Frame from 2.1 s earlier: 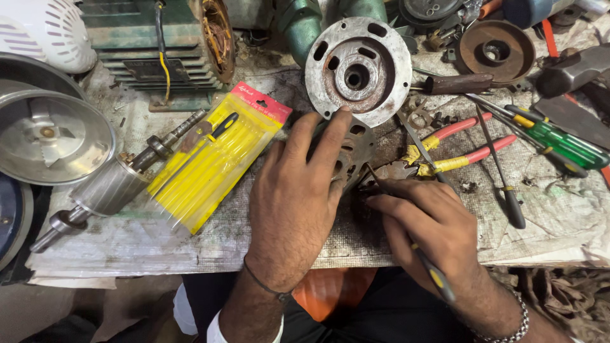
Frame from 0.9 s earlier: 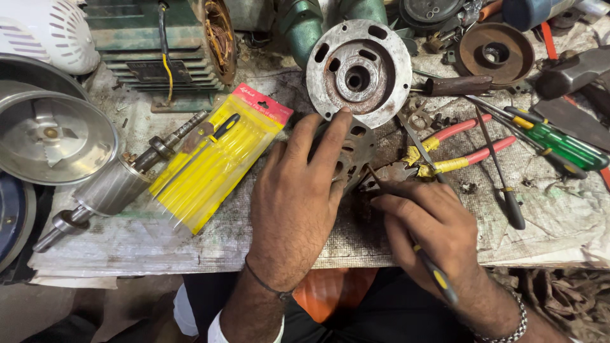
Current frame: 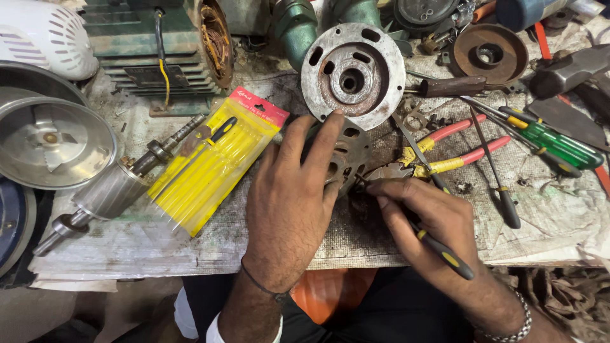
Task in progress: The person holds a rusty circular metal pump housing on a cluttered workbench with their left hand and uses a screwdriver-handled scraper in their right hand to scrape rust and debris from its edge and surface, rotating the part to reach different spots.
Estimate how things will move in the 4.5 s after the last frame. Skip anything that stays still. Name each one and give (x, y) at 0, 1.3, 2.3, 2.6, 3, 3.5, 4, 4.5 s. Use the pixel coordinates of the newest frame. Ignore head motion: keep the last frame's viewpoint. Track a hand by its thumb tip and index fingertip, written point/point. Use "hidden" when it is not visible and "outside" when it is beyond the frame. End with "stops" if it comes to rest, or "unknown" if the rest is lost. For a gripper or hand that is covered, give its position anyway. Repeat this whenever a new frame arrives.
needle file scraper with black and yellow handle: (416, 229) (420, 251) (424, 247) (418, 244) (398, 245) (398, 249) (407, 240) (399, 252)
left hand: (338, 190)/(337, 115) (330, 188)/(314, 109) (331, 190)/(313, 110) (332, 189)/(315, 109) (333, 187)/(320, 111) (335, 188)/(324, 110) (334, 187)/(326, 112) (333, 188)/(320, 108)
right hand: (388, 204)/(379, 188) (389, 217)/(393, 197) (378, 216)/(389, 206) (374, 210)/(387, 203) (374, 211)/(376, 200) (372, 218)/(371, 208) (376, 209)/(382, 201) (371, 219)/(371, 211)

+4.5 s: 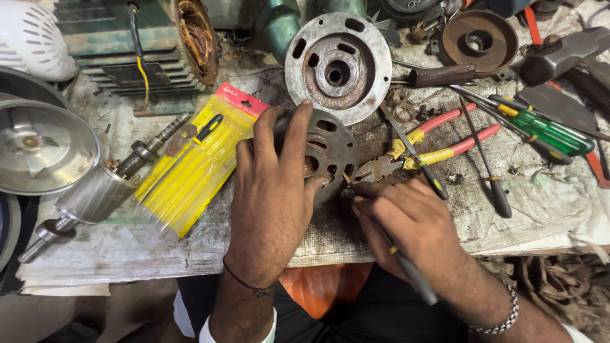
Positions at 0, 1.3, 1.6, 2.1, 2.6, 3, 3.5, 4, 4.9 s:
needle file scraper with black and yellow handle: (391, 245) (380, 244) (379, 249) (386, 245) (391, 243) (395, 239) (385, 242) (392, 238) (399, 241)
right hand: (362, 212)/(362, 205) (369, 211)/(360, 197) (365, 222)/(355, 204) (362, 208)/(361, 207) (367, 199)/(371, 202) (368, 199)/(370, 194) (369, 212)/(361, 201) (366, 208)/(363, 201) (370, 208)/(373, 202)

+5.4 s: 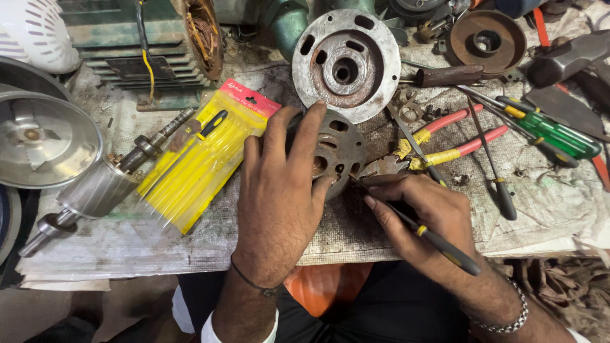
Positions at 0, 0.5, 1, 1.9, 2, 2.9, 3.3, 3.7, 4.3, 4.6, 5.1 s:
needle file scraper with black and yellow handle: (417, 227) (408, 232) (365, 249) (371, 246) (400, 232) (380, 252) (394, 246) (383, 252) (363, 257) (396, 243) (367, 256)
right hand: (371, 206)/(381, 197) (369, 208)/(377, 200) (361, 222)/(357, 201) (363, 215)/(360, 201) (374, 208)/(370, 194) (370, 224)/(365, 207) (370, 219)/(365, 206) (371, 222)/(362, 205) (358, 227)/(355, 203) (370, 211)/(373, 208) (360, 231)/(356, 206)

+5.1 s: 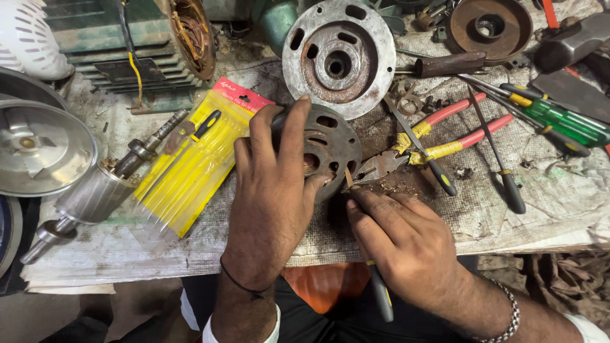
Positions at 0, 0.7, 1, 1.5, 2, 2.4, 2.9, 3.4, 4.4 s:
needle file scraper with black and yellow handle: (368, 254) (369, 252) (369, 254) (370, 254) (349, 255) (383, 248) (385, 249) (382, 252) (414, 247)
left hand: (326, 185)/(305, 100) (325, 184)/(305, 97) (325, 185)/(305, 99) (326, 185)/(304, 99) (326, 186)/(305, 101) (326, 184)/(304, 99) (322, 184)/(303, 100) (326, 181)/(308, 102) (309, 185)/(274, 119)
right hand: (360, 229)/(355, 204) (357, 221)/(356, 203) (354, 214)/(358, 205) (354, 213)/(361, 206) (349, 227)/(344, 201) (370, 236)/(348, 195) (366, 217)/(351, 190) (363, 224)/(346, 197) (373, 211)/(387, 200)

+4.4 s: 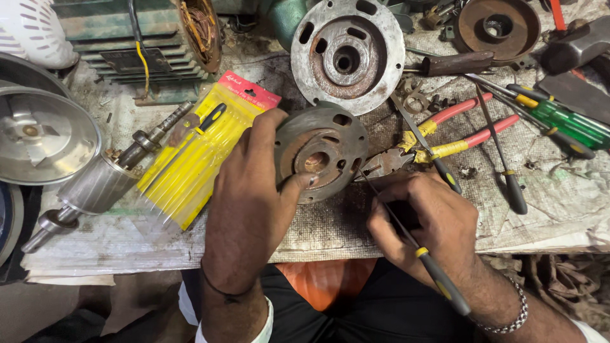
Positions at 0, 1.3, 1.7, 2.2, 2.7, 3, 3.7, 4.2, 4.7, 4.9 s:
rusty circular pump housing plate: (319, 154) (318, 161) (319, 159) (320, 158) (317, 159) (318, 159) (317, 159) (315, 164) (341, 161) (347, 161)
needle file scraper with black and yellow handle: (416, 245) (406, 236) (412, 231) (417, 236) (416, 239) (407, 238) (417, 227) (427, 250) (417, 248) (411, 257)
left hand: (312, 181)/(279, 114) (322, 158)/(295, 115) (323, 157)/(303, 116) (323, 156)/(305, 117) (321, 157)/(303, 115) (322, 156)/(304, 117) (324, 167)/(293, 115) (317, 176)/(306, 119) (349, 174)/(352, 125) (350, 169)/(351, 130)
right hand: (375, 208)/(390, 198) (369, 214)/(374, 206) (374, 209)/(377, 203) (375, 212)/(383, 205) (371, 216)/(377, 205) (366, 213)/(373, 205) (372, 205)/(379, 198) (371, 225)/(379, 222) (369, 229)/(370, 217) (369, 232)/(369, 221)

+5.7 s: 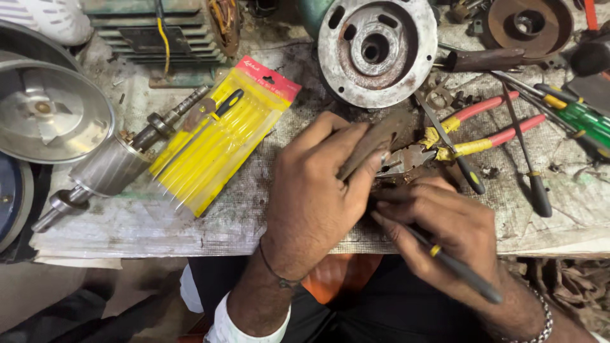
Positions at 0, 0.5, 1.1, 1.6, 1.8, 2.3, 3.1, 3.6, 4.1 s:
rusty circular pump housing plate: (375, 145) (374, 133) stops
needle file scraper with black and yellow handle: (429, 246) (423, 248) (431, 240) (435, 238) (437, 238) (444, 232) (438, 236) (436, 246) (436, 247)
left hand: (379, 156)/(369, 126) (373, 146)/(354, 115) (368, 148)/(352, 120) (365, 145)/(349, 114) (365, 147)/(347, 119) (366, 144)/(350, 115) stops
right hand: (388, 222)/(386, 207) (391, 214)/(394, 203) (387, 213)/(396, 204) (393, 206)/(403, 201) (388, 205)/(401, 200) (394, 201)/(406, 202) (390, 206)/(400, 205) (387, 215)/(397, 212) (389, 214)/(400, 213)

